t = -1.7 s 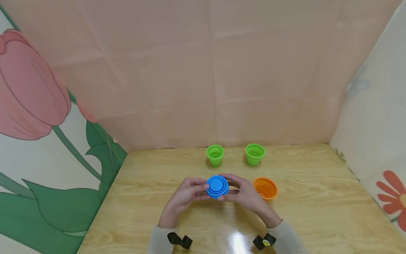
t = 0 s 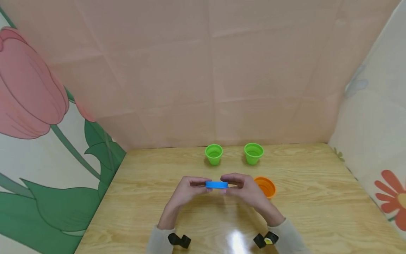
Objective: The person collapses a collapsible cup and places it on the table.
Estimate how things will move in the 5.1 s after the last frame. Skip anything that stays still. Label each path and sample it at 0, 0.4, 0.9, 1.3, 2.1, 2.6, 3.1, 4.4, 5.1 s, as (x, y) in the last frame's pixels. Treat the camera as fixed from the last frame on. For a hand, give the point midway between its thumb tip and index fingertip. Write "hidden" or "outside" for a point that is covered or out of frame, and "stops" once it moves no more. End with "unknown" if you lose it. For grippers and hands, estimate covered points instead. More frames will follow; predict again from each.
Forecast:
blue collapsible cup: (216, 185) (216, 187) (215, 190) (215, 190) (215, 191) (215, 193) (216, 196) stops
left hand: (219, 185) (219, 187) (216, 187) (215, 187) (216, 190) (216, 193) (216, 194) (215, 195) (224, 187)
right hand: (229, 185) (229, 186) (230, 186) (230, 188) (231, 190) (232, 193) unknown

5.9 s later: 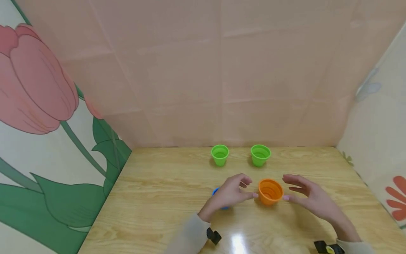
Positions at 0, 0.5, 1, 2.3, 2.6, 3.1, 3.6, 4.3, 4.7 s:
orange collapsible cup: (270, 192) (271, 192) (271, 192) (264, 189) (257, 185) (242, 181) (235, 185) (234, 188) (233, 192)
left hand: (262, 189) (272, 192) (275, 194) (268, 189) (260, 186) (246, 182) (238, 185) stops
right hand: (291, 186) (286, 193) (284, 194) (277, 190) (269, 187) (254, 184) (246, 186) (247, 184) (249, 182)

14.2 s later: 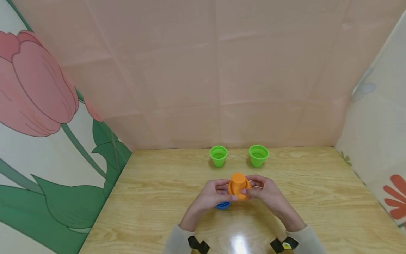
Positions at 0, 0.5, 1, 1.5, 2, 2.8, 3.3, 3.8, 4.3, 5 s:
left hand: (244, 190) (242, 189) (241, 187) (239, 187) (239, 188) (235, 186) (238, 188) (238, 186) stops

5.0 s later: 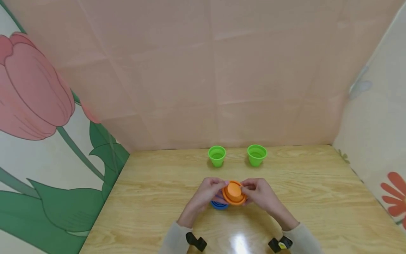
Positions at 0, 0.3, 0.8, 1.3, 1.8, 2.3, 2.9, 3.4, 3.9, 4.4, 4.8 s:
left hand: (237, 185) (236, 186) (234, 182) (231, 180) (236, 180) (236, 184) (237, 187) stops

